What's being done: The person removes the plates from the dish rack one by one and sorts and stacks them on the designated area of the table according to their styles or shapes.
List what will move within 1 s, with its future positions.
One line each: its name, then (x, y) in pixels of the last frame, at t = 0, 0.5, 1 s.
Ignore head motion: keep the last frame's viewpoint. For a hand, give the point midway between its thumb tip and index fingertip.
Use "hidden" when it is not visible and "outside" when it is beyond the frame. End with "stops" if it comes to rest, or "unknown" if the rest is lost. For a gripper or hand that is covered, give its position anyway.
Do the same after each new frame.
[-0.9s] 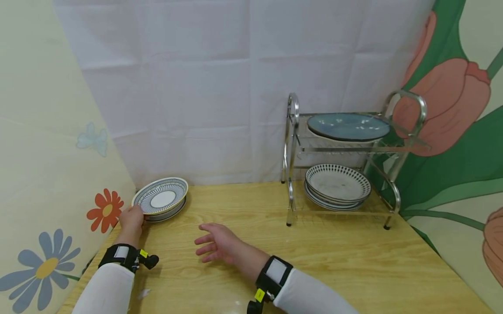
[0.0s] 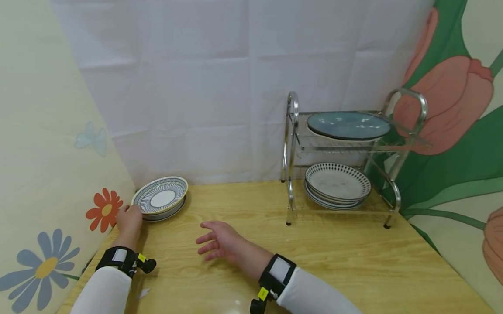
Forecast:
left hand: (138, 206) (144, 191) (182, 178)
right hand: (212, 225) (219, 201) (236, 159)

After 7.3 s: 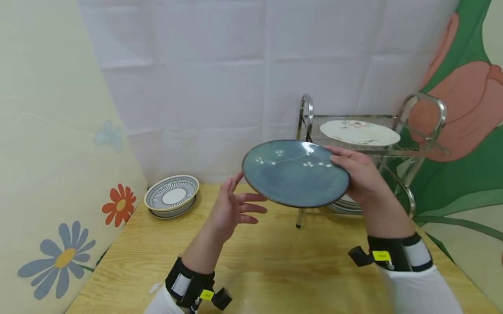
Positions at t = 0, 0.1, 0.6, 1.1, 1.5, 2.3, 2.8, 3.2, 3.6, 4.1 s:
blue plate with white blossoms: hidden (289, 179) (275, 187) (272, 188) (270, 187) (253, 170) (222, 162) (192, 165) (177, 174) (171, 186)

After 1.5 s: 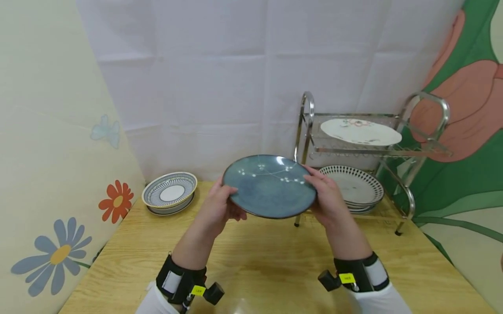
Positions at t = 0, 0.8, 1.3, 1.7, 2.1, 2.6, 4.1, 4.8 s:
blue plate with white blossoms: (270, 186) (252, 169) (221, 160) (190, 162) (175, 172) (169, 184) (169, 189) (170, 189)
left hand: (248, 181) (233, 170) (207, 167) (181, 172) (167, 182) (160, 194) (159, 200) (147, 199)
right hand: (313, 170) (297, 173) (271, 190) (252, 205) (241, 218) (234, 227) stops

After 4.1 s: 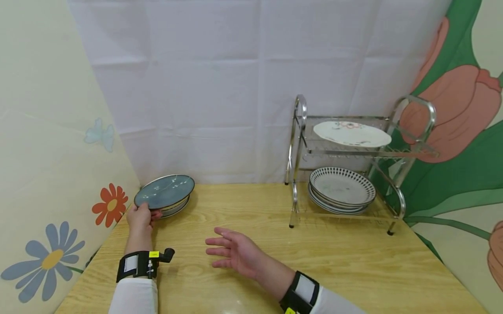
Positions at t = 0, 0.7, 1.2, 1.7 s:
left hand: (154, 203) (142, 202) (144, 182) (177, 167)
right hand: (227, 231) (228, 227) (231, 207) (256, 160)

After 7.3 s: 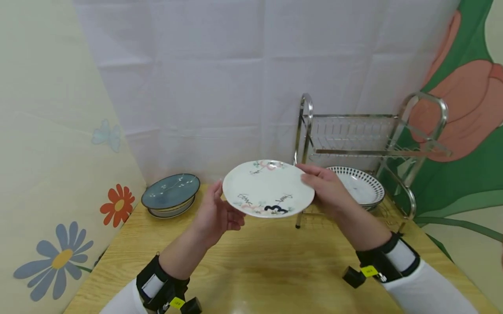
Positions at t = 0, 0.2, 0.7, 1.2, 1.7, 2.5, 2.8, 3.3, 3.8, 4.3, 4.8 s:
white plate with floral pattern: (268, 188) (262, 194) (254, 198) (243, 188) (222, 174) (176, 175) (168, 181) (167, 186) stops
left hand: (241, 182) (242, 194) (235, 198) (226, 192) (208, 181) (167, 186) (159, 191) (157, 196) (157, 195) (155, 200) (155, 201)
right hand: (308, 170) (302, 175) (293, 177) (285, 176) (261, 176) (234, 196) (226, 206) (221, 215) (222, 216) stops

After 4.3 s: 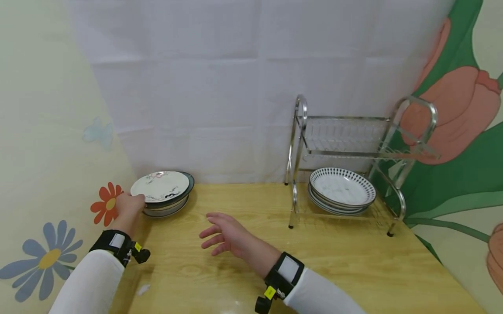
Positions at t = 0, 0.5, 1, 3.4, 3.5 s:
left hand: (148, 199) (147, 201) (148, 199) (269, 207) (271, 209)

